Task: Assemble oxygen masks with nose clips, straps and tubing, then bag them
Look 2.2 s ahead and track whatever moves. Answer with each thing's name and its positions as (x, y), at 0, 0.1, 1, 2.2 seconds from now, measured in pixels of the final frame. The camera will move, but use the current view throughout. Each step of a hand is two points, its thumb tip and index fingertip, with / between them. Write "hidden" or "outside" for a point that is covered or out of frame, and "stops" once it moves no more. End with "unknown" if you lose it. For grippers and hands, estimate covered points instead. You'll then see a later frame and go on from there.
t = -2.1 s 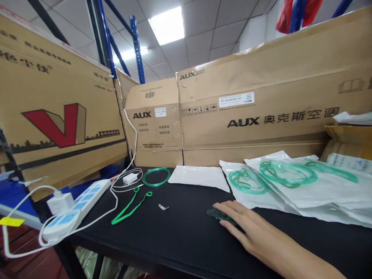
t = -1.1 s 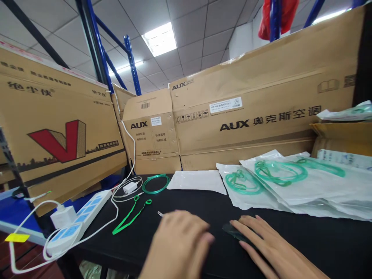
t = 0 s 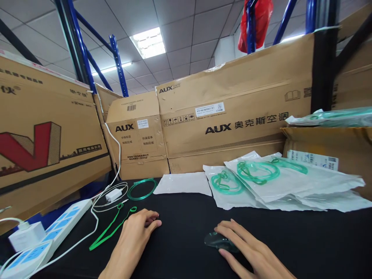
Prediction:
small metal nose clip: hidden hidden (202, 233) (213, 257)
left hand: (158, 220)/(161, 218) (160, 219)/(163, 220) (209, 239)/(206, 225) (210, 241)/(215, 237)

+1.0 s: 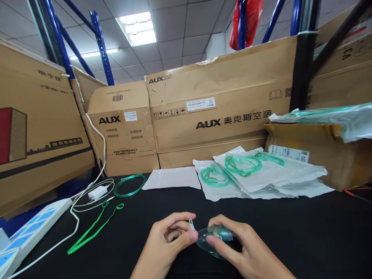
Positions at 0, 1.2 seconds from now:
small metal nose clip: (192, 226) (202, 248)
left hand: (198, 231)/(196, 217) (199, 233)/(204, 228)

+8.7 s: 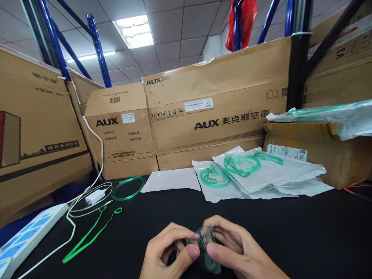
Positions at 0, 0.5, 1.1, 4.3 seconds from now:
clear green oxygen mask: (206, 248) (206, 248) (207, 249) (209, 270)
right hand: (203, 248)/(202, 243) (202, 246)/(206, 245) (204, 248)/(210, 246) (217, 272)/(221, 275)

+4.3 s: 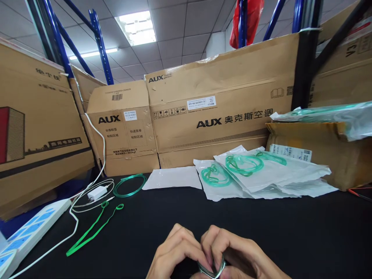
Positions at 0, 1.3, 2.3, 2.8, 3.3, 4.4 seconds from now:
clear green oxygen mask: (212, 267) (211, 260) (211, 258) (211, 263) (213, 267) (209, 262)
left hand: outside/(210, 268) (214, 273)/(208, 273) (198, 259)/(206, 261) (198, 254)/(207, 268) (200, 254)/(204, 273) outside/(204, 267)
right hand: (220, 270)/(223, 273) (212, 266)/outside (210, 278)/outside unknown

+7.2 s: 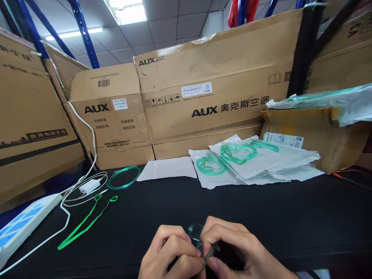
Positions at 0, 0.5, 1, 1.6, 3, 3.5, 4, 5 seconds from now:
clear green oxygen mask: (201, 243) (209, 259) (210, 259) (209, 260) (198, 229) (204, 222) (210, 216) (221, 210)
small metal nose clip: hidden hidden hidden hidden (194, 221) (198, 215) (201, 209) (206, 204)
green elastic strap: (86, 222) (86, 222) (86, 222) (86, 222) (86, 222) (99, 199) (147, 217) (161, 223)
right hand: (204, 255)/(208, 266) outside/(219, 276) (211, 272)/(215, 272) (211, 272)/outside unknown

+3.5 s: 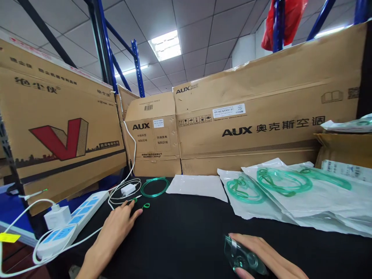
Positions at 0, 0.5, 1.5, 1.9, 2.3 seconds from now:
clear green oxygen mask: (242, 257) (249, 252) (262, 251) (262, 250) (243, 235)
small metal nose clip: (233, 246) (237, 241) (241, 236) (241, 235) (231, 221)
green elastic strap: (136, 204) (178, 233) (192, 243) (195, 244) (196, 239)
left hand: (138, 208)/(134, 201) (176, 238)/(189, 231) (207, 264)/(205, 268) (223, 269)/(222, 269) (229, 257)/(235, 256)

